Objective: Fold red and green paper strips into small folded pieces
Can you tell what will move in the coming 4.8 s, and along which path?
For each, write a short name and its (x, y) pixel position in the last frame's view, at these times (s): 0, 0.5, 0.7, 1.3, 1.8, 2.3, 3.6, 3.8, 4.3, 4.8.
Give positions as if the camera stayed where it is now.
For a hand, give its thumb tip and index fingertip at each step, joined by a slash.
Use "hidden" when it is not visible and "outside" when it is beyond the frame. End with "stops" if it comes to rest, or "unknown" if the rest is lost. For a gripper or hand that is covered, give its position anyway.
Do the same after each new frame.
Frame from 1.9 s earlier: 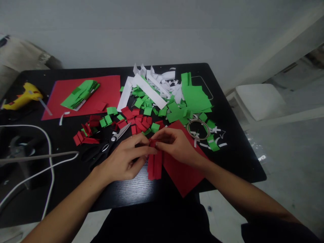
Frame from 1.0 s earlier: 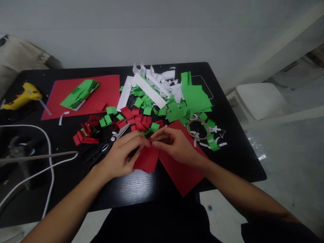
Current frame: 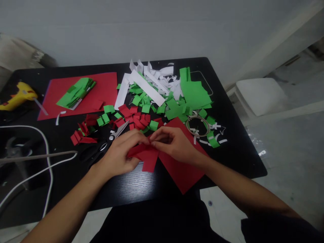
left hand: (139, 150)/(149, 145) (140, 153)/(149, 146) (140, 152)/(148, 145) (142, 151)/(148, 146) (143, 151)/(148, 147) (143, 153)/(148, 148) (153, 171)/(151, 151) (154, 173)/(151, 151) (147, 153)/(148, 148) (144, 151)/(147, 148)
right hand: (151, 145)/(150, 141) (151, 145)/(149, 142) (151, 144)/(148, 142) (151, 146)/(149, 141) (152, 146)/(149, 144) (151, 147)/(150, 142) (151, 153)/(149, 145) (151, 152)/(148, 144) (149, 149)/(149, 143) (149, 148)/(151, 140)

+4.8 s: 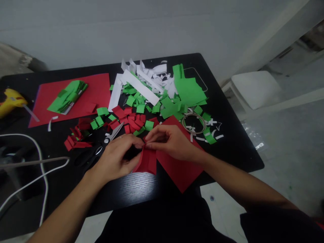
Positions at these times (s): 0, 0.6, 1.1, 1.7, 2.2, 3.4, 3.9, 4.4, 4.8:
left hand: (140, 152)/(142, 149) (140, 152)/(140, 148) (139, 147)/(141, 145) (139, 143)/(142, 141) (142, 141)/(144, 142) (141, 142)/(143, 144) (141, 142)/(143, 144) (142, 143)/(143, 145) (138, 142)/(142, 139)
right hand: (144, 149)/(146, 141) (146, 145)/(145, 139) (147, 143)/(146, 138) (146, 142)/(147, 136) (147, 141)/(145, 138) stops

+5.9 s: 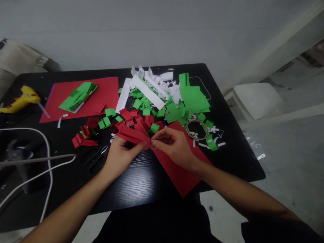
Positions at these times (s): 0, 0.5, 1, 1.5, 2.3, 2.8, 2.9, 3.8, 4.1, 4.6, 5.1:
creased red paper strip: (136, 136) (137, 138) (135, 138) (132, 141) (132, 144) (134, 134) (134, 132) (144, 146) (144, 146) (148, 141) (149, 137)
left hand: (147, 141)/(147, 140) (148, 141)/(150, 141) (146, 142)/(147, 139) (147, 138)/(147, 137) (146, 139)/(146, 136) (146, 139)/(145, 135) (145, 137)/(144, 137) (147, 138)/(142, 155) (148, 138)/(140, 159) (144, 145)/(148, 143) (144, 146)/(148, 146)
right hand: (149, 142)/(153, 140) (151, 143)/(153, 140) (146, 148)/(149, 141) (148, 144)/(148, 140) (148, 145)/(150, 137) (149, 140)/(151, 137) (150, 139)/(151, 138) (148, 154)/(144, 142) (148, 152)/(150, 151) (149, 148)/(152, 148) (149, 148)/(151, 148)

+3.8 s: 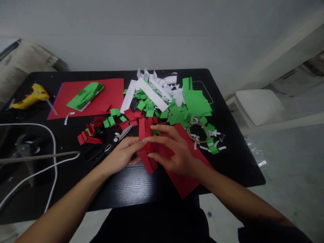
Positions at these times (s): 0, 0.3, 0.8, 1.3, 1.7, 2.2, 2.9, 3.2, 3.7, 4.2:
creased red paper strip: (147, 145) (147, 146) (151, 141) (152, 137) (151, 136) (150, 142) (146, 142) (152, 142) (154, 144) (154, 146)
left hand: (151, 138)/(145, 154) (152, 138)/(143, 158) (147, 145)/(151, 142) (147, 145)/(150, 146) (145, 139)/(143, 134) (146, 141)/(147, 139) (142, 137)/(142, 137) (148, 143)/(147, 139) (145, 140)/(147, 136) (143, 140)/(147, 132)
right hand: (150, 153)/(147, 141) (151, 151)/(153, 150) (152, 148)/(155, 147) (152, 147)/(153, 148) (152, 144)/(153, 144) (156, 145)/(149, 146) (156, 146)/(148, 141) (158, 139)/(153, 137) (158, 140)/(154, 138) (159, 141)/(157, 142)

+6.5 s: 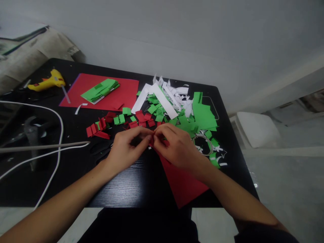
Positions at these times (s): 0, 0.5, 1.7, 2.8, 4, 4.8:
creased red paper strip: (152, 142) (153, 143) (159, 156) (152, 155) (153, 152) (153, 158)
left hand: (151, 137)/(154, 135) (151, 137)/(154, 136) (152, 140)/(154, 139) (152, 141)/(155, 140) (155, 144)/(157, 144) (154, 143)/(154, 141)
right hand: (156, 136)/(156, 141) (156, 137)/(156, 142) (157, 139)/(157, 143) (159, 138)/(156, 136) (158, 142)/(157, 139) (156, 144)/(156, 142)

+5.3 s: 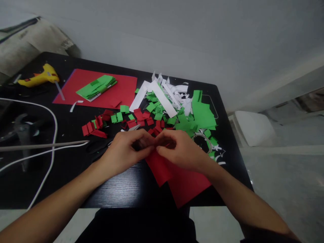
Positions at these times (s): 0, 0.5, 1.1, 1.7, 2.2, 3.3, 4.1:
creased red paper strip: (158, 165) (162, 167) (166, 158) (164, 159) (164, 164) (159, 165) (160, 166)
left hand: (152, 147)/(153, 146) (149, 149)/(153, 147) (146, 146)/(156, 143) (144, 148)/(153, 149) (152, 146)/(150, 147) (147, 150)/(147, 152) (148, 150)/(147, 152)
right hand: (157, 150)/(152, 147) (157, 148)/(154, 149) (159, 141)/(155, 141) (159, 143)/(157, 143) (156, 146)/(154, 145) (155, 147)/(150, 149) (155, 147)/(149, 149)

